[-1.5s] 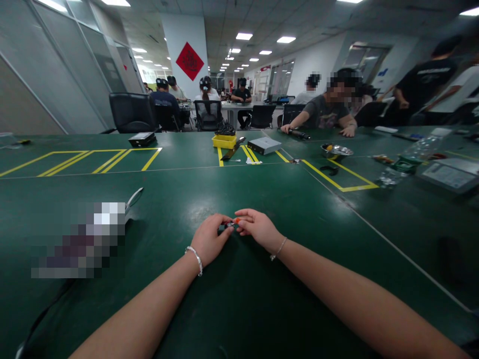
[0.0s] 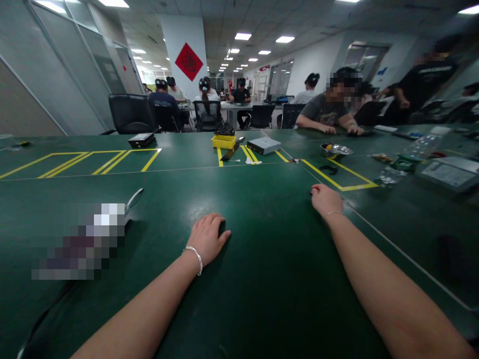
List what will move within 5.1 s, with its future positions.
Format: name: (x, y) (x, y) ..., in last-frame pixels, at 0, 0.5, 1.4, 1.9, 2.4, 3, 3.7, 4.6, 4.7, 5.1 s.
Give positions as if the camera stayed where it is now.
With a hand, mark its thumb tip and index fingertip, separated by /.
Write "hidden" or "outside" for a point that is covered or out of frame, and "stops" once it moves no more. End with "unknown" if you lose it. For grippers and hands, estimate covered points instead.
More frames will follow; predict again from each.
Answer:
small dark and silver component: (311, 193) hidden hidden hidden (254, 205) (230, 226) (232, 227) (228, 224) stops
small red-orange cap: hidden hidden hidden hidden (330, 199) (330, 199) hidden (235, 220) (237, 221) (235, 217)
left hand: (228, 231)/(225, 222) (228, 230)/(225, 221) (229, 232)/(228, 219) (229, 232)/(228, 218) (232, 230)/(231, 223) (231, 228)/(233, 229) (233, 231)/(235, 230) (229, 227)/(230, 230) (227, 225)/(230, 230) (228, 226)/(232, 224)
right hand: (314, 190)/(312, 189) (321, 187)/(319, 185) (328, 201)/(320, 196) (329, 195)/(328, 193) (257, 209)/(255, 207) (251, 213)/(247, 202) (312, 198)/(311, 199) (237, 220)/(236, 218) (238, 219)/(238, 216) (238, 216)/(236, 216)

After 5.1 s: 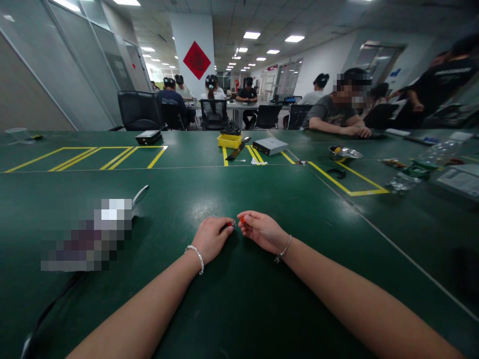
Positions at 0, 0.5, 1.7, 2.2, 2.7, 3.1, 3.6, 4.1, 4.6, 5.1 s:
small dark and silver component: (232, 224) (230, 226) (229, 227) (316, 197) (332, 204) (349, 210) (327, 206) (306, 202) (287, 198) (237, 235)
small red-orange cap: (242, 219) (242, 221) (231, 225) (277, 220) (322, 215) (358, 212) stops
left hand: (232, 228)/(236, 225) (231, 230)/(231, 226) (231, 229)/(228, 228) (232, 234)/(229, 218) unknown
right hand: (243, 218)/(240, 218) (241, 217)/(241, 220) (234, 226)/(229, 226) (318, 197)/(315, 196) unknown

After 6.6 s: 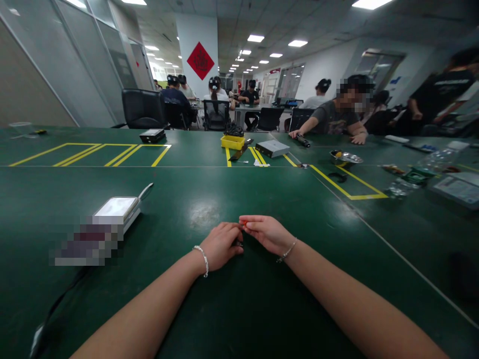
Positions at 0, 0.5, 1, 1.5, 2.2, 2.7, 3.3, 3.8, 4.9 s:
small dark and silver component: (239, 242) (240, 241) (240, 232) (239, 229) (235, 227) (236, 227) (331, 205) hidden hidden
left hand: (240, 251)/(241, 243) (241, 248)/(241, 242) (240, 236)/(239, 232) (239, 235)/(238, 230) (237, 229)/(233, 228) (237, 229)/(233, 228) (240, 239)/(239, 227) (239, 239)/(240, 227) (237, 234)/(239, 231)
right hand: (245, 224)/(243, 219) (244, 227)/(241, 223) (246, 231)/(245, 223) (245, 227)/(244, 223) (244, 220)/(236, 225) (240, 226)/(234, 228) (334, 201)/(331, 203) (350, 207)/(351, 208) unknown

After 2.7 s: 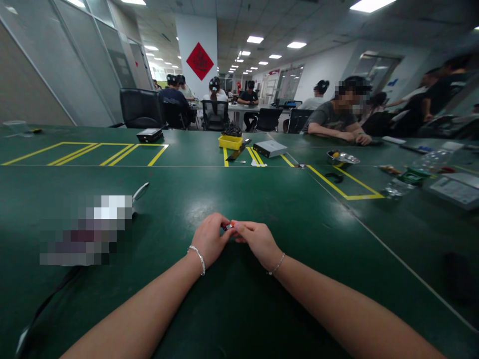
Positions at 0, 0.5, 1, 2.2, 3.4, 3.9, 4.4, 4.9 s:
small dark and silver component: (229, 226) (326, 205) hidden hidden hidden (225, 223) stops
small red-orange cap: (232, 223) hidden hidden hidden (347, 213) (298, 219) (236, 226) (244, 219)
left hand: (231, 229)/(227, 228) (235, 239)/(234, 227) (234, 239)/(236, 227) (232, 234)/(234, 231) (229, 222)/(231, 227) (230, 226)/(232, 221) stops
right hand: (234, 226)/(229, 228) (330, 202)/(327, 203) (346, 207)/(347, 208) unknown

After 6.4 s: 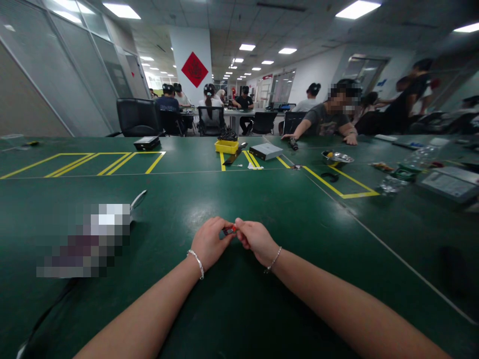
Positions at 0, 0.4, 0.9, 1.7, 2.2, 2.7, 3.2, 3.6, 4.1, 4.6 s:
small dark and silver component: (230, 231) (226, 229) (242, 220) (341, 215) (343, 215) (312, 214) (281, 213) (256, 212) (229, 231) (225, 227)
small red-orange cap: (234, 227) (229, 226) hidden hidden (340, 212) (340, 212) (340, 212) (340, 212) (340, 212) hidden
left hand: (231, 234)/(232, 232) (228, 231)/(228, 230) (234, 236)/(234, 225) (234, 242)/(235, 232) (234, 240)/(235, 225) (234, 242)/(236, 229) (234, 242)/(236, 230) (234, 236)/(235, 226) (229, 227)/(231, 230) (226, 224)/(230, 222)
right hand: (234, 219)/(237, 234) (233, 223)/(238, 244) (245, 217)/(244, 217) (347, 212)/(346, 214) (243, 233)/(236, 218) unknown

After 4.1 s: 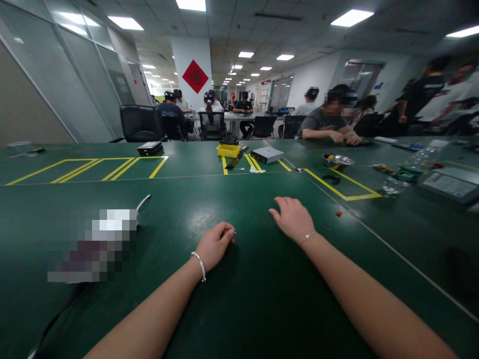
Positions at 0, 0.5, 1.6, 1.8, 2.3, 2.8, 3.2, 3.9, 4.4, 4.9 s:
small red-orange cap: (339, 213) hidden (246, 226) (245, 226) (239, 226) (235, 227) (232, 228) (235, 232) (237, 233) (305, 201)
left hand: (233, 231)/(235, 233) (230, 228)/(234, 226) (234, 233)/(237, 233) (234, 233)/(237, 233) (234, 234)/(237, 233) (233, 230)/(236, 233) (231, 230)/(235, 234) (235, 231)/(237, 235) (235, 234)/(238, 238) (241, 243)/(243, 237)
right hand: (273, 213)/(276, 202) (335, 215)/(333, 216) (246, 228)/(246, 226) (246, 228)/(246, 225) (241, 227)/(237, 225) (237, 232)/(234, 225) (237, 236)/(232, 227) (233, 240)/(234, 232) (237, 240)/(233, 229) (301, 202)/(303, 200)

